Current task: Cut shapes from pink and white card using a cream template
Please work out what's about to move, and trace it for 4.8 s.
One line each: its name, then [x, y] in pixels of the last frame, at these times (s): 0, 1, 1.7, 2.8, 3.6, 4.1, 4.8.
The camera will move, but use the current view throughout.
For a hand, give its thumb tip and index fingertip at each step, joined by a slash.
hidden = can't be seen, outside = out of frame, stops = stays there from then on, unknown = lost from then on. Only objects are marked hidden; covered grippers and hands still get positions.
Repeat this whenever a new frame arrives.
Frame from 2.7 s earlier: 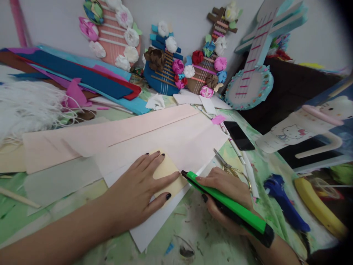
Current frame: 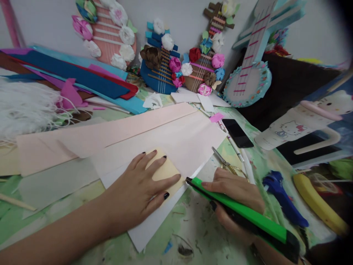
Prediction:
green utility knife: [238, 215] [240, 216] [266, 205] [159, 119] [157, 129] [156, 131] [157, 133]
left hand: [148, 189]/[167, 177] [148, 189]/[168, 178] [149, 189]/[168, 177] [156, 194]/[164, 175] [156, 196]/[163, 172] stops
right hand: [205, 200]/[188, 190] [203, 202]/[190, 190] [220, 187]/[213, 173] [145, 113]/[144, 117] [135, 130]/[135, 132] [132, 134]/[137, 140] [131, 135]/[139, 141]

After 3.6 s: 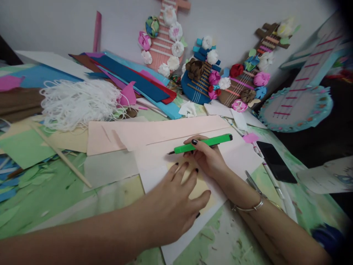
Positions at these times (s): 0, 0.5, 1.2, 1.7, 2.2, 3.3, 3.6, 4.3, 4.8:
right hand: [179, 140]/[177, 142] [175, 143]/[177, 150] [174, 144]/[177, 151] [174, 144]/[178, 151] [174, 144]/[178, 151] [176, 144]/[180, 151] [178, 143]/[182, 150] stops

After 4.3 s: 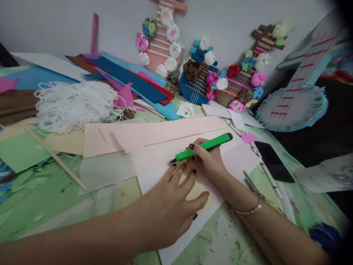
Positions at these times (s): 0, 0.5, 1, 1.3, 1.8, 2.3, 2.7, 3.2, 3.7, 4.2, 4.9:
green utility knife: [202, 147] [203, 147] [204, 146] [205, 147] [206, 145] [209, 144] [209, 144] [211, 144] stops
right hand: [176, 144]/[180, 150] [176, 144]/[181, 150] [178, 143]/[182, 150] [179, 142]/[183, 149] [181, 141]/[186, 150] [184, 140]/[190, 150] [184, 140]/[191, 150] [186, 140]/[193, 149] [187, 139]/[195, 149] stops

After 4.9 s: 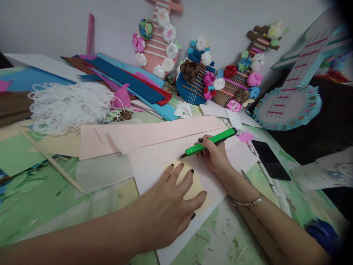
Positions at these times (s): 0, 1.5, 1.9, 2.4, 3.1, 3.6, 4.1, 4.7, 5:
green utility knife: [210, 143] [212, 142] [212, 142] [213, 142] [214, 141] [214, 141] [217, 138] stops
cream card template: [188, 193] [188, 193] [188, 193] [188, 193] [188, 193] [188, 193] [188, 193] [188, 206] [185, 226]
left hand: [181, 214]/[192, 192] [182, 214]/[192, 193] [181, 214]/[192, 194] [181, 214]/[192, 193] [181, 215]/[192, 194] [181, 214]/[193, 194] [182, 214]/[193, 193] [186, 242]/[198, 197] [187, 237]/[187, 196]
right hand: [186, 138]/[193, 148] [188, 139]/[196, 147] [188, 139]/[196, 146] [189, 139]/[197, 146] [191, 139]/[198, 145] [192, 139]/[199, 144] [195, 133]/[200, 140] [196, 129]/[199, 137] [196, 129]/[198, 136]

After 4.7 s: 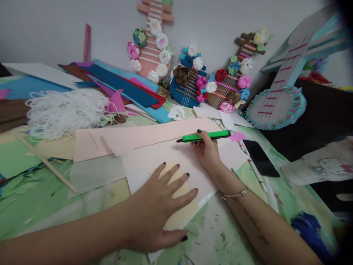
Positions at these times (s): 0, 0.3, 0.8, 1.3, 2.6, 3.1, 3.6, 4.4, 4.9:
cream card template: [175, 202] [171, 220] [144, 233] [157, 243] [157, 243] [157, 243] [157, 243] [155, 236] [157, 234]
left hand: [174, 236]/[186, 194] [174, 231]/[176, 193] [169, 218]/[172, 194] unknown

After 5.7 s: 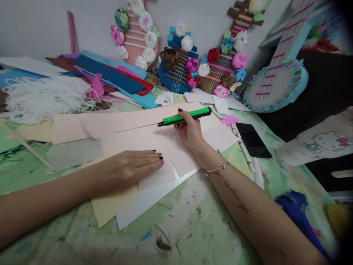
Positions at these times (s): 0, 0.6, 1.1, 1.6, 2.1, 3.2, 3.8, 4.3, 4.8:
green utility knife: [185, 116] [185, 116] [184, 116] [184, 116] [184, 116] [174, 119] stops
cream card template: [112, 199] [112, 199] [112, 199] [112, 199] [110, 193] [110, 188] [110, 188] [110, 188] [108, 185]
pale pink card piece: [153, 168] [155, 168] [153, 166] [151, 166] [149, 166] [153, 157] [151, 158] [151, 159] [147, 164]
left hand: [131, 169]/[154, 165] [130, 163]/[153, 156] [128, 162]/[151, 155] [128, 162]/[151, 156] [126, 160]/[148, 156] [120, 154]/[144, 150] [119, 153]/[145, 147] [121, 151]/[144, 145] [121, 151]/[145, 147]
right hand: [165, 107]/[168, 114] [165, 107]/[167, 114] [165, 107]/[168, 114] [165, 107]/[168, 115] [165, 107]/[168, 114] [149, 114]/[149, 113] [151, 114]/[151, 112] [150, 114]/[150, 112] [146, 116]/[148, 113]

